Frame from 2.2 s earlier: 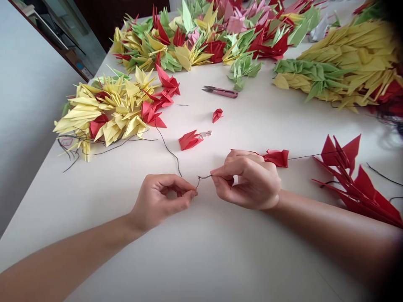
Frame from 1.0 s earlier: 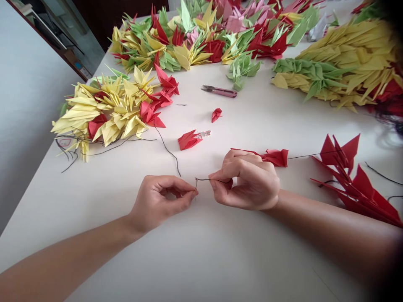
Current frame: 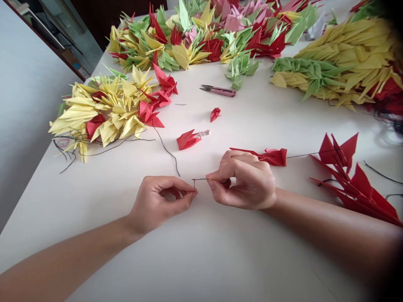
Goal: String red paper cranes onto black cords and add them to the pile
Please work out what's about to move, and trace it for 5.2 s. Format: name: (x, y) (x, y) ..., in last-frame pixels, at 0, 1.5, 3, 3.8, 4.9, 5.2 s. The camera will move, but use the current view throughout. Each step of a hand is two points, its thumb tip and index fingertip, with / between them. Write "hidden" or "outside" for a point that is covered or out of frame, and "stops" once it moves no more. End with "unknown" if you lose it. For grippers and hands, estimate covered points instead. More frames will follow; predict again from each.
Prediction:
black cord: (203, 179) (197, 174) (198, 177) (191, 168) (192, 177) (191, 172)
thin metal needle: (195, 187) (192, 184) (192, 184) (186, 179) (185, 183) (187, 178)
left hand: (196, 196)/(196, 196) (188, 192)/(188, 195) (189, 192)/(188, 195) (186, 182)/(191, 180) (191, 192)/(185, 195) (192, 187)/(188, 189)
right hand: (214, 174)/(217, 187) (202, 173)/(200, 177) (201, 180)/(198, 184) (199, 176)/(190, 182) (202, 186)/(197, 196) (198, 188)/(195, 198)

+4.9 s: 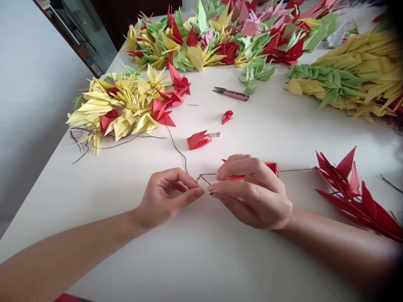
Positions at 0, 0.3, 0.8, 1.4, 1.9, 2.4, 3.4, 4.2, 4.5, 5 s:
red paper crane: (269, 169) (269, 169) (269, 169) (269, 169) (269, 169) (269, 169) (211, 171) (202, 180) stops
bunch of red paper cranes: (353, 195) (353, 195) (353, 195) (353, 195) (353, 195) (353, 195) (329, 202) (323, 205) stops
black cord: (205, 176) (205, 171) (205, 170) (203, 169) (203, 176) (202, 174) (190, 179) (196, 176) (194, 178) (195, 180)
thin metal needle: (197, 181) (199, 177) (197, 177) (196, 172) (197, 177) (195, 172) (184, 168) (190, 175) stops
left hand: (203, 191)/(196, 193) (205, 186)/(200, 187) (198, 183)/(203, 189) (195, 178)/(198, 186) (194, 178)/(194, 186) (191, 175)/(191, 183) (182, 171)/(180, 181) (189, 177)/(186, 185) stops
right hand: (216, 185)/(211, 194) (211, 187)/(210, 196) (215, 172)/(212, 178) (213, 175)/(210, 181) (210, 184)/(203, 188) (212, 183)/(202, 189) (196, 203)/(195, 210) (207, 194)/(203, 202) (201, 200)/(194, 205) (206, 180)/(202, 184)

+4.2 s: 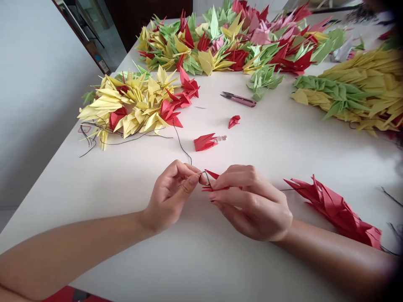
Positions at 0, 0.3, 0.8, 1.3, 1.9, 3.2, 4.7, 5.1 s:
black cord: (207, 176) (203, 178) (204, 180) (207, 183) stops
thin metal needle: (200, 174) (199, 179) (201, 177) (204, 181) stops
left hand: (199, 176)/(195, 184) (201, 177)/(194, 186) (200, 178)/(194, 186) (203, 182)/(200, 192) stops
right hand: (216, 194)/(213, 201) (209, 199)/(203, 204) (215, 181)/(212, 184) (219, 176)/(211, 182) (218, 176)/(210, 182) (215, 178)/(209, 183) stops

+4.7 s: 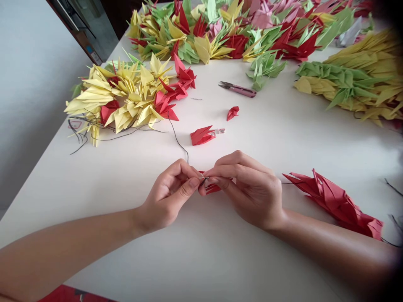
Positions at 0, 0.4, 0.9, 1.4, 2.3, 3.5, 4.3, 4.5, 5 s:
red paper crane: (212, 187) (212, 187) (212, 187) (212, 187) (212, 187) (212, 187) (213, 191) (227, 185) (260, 159)
black cord: (205, 180) (205, 181) (206, 181) (207, 182) (207, 182) (204, 178) (205, 172) (207, 171) (211, 179)
thin metal needle: (202, 178) (202, 178) (202, 178) (203, 179) (204, 180) (198, 177) (195, 174) (197, 171) (201, 177)
left hand: (199, 179)/(198, 189) (199, 179)/(198, 189) (199, 179)/(198, 189) (202, 178)/(198, 189) (203, 180)/(200, 190) (198, 179)/(195, 187) (192, 171)/(188, 179) (189, 170)/(184, 180) (195, 174)/(190, 176)
right hand: (213, 174)/(206, 179) (212, 174)/(205, 178) (214, 173)/(205, 178) (211, 176)/(205, 180) (219, 175)/(213, 179) (199, 191)/(197, 169) (216, 173)/(210, 178) (216, 173)/(213, 181) (213, 178)/(215, 188)

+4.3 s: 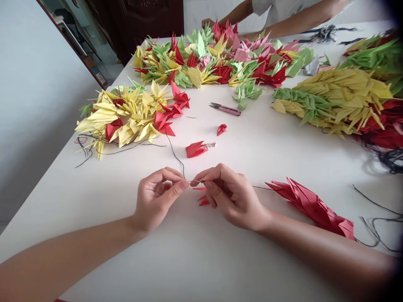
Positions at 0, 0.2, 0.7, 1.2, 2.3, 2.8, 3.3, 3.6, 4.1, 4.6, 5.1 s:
red paper crane: (196, 149) (196, 149) (196, 149) (196, 149) (177, 157) (177, 157) (177, 157) (178, 158) (178, 156) (178, 157) (179, 159)
red paper crane: (204, 197) (215, 192) (240, 170) hidden (227, 167) stops
bunch of red paper cranes: (312, 207) (312, 207) (312, 207) (330, 201) stops
black cord: (198, 181) (199, 180) (202, 188) (290, 184) (210, 171) stops
thin metal needle: (190, 183) (191, 180) (195, 186) (219, 135) (226, 171) hidden hidden hidden hidden hidden hidden
left hand: (187, 181)/(183, 187) (184, 180)/(180, 188) (189, 183)/(186, 185) (199, 166)/(192, 135) (174, 162)/(185, 153) (174, 161)/(185, 154) (172, 159)/(185, 154) (172, 159)/(186, 153) (172, 157)/(186, 153) (172, 160)/(186, 153) (176, 161)/(185, 154)
right hand: (207, 182)/(202, 186) (207, 182)/(204, 189) (204, 187)/(207, 195) (238, 152)/(234, 164) (230, 176)/(236, 191) (227, 178)/(235, 192) (227, 176)/(236, 191) (226, 175)/(236, 189) (225, 177)/(235, 191) (226, 175)/(236, 190) (227, 174)/(237, 188)

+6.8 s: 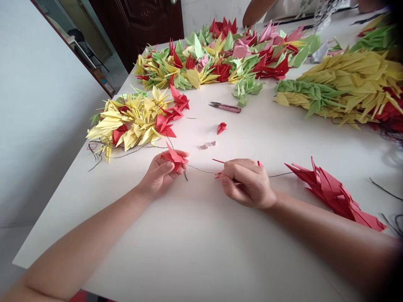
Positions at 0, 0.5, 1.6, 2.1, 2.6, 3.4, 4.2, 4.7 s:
red paper crane: (176, 159) (174, 159) (173, 163) (182, 173) (183, 180) (189, 183) (188, 193) (190, 196)
red paper crane: (258, 164) (258, 164) (258, 164) (258, 164) (258, 164) (258, 164) (258, 164) (247, 173)
black cord: (203, 170) (203, 169) (205, 168) (278, 173) (277, 173) (273, 173) stops
thin metal needle: hidden hidden (214, 170) (207, 177) (206, 180) (203, 187) (205, 191) hidden
left hand: (172, 161)/(185, 156) (184, 169)/(184, 155) (186, 171)/(181, 150) (194, 182)/(192, 160) (195, 185)/(195, 168) (203, 194)/(203, 174) (200, 193)/(204, 178) (196, 189)/(209, 177)
right hand: (223, 174)/(232, 188) (222, 171)/(233, 185) (226, 172)/(241, 184) (223, 176)/(237, 188) (218, 180)/(232, 193) (212, 182)/(211, 194) (209, 187)/(215, 200) (207, 190)/(225, 203)

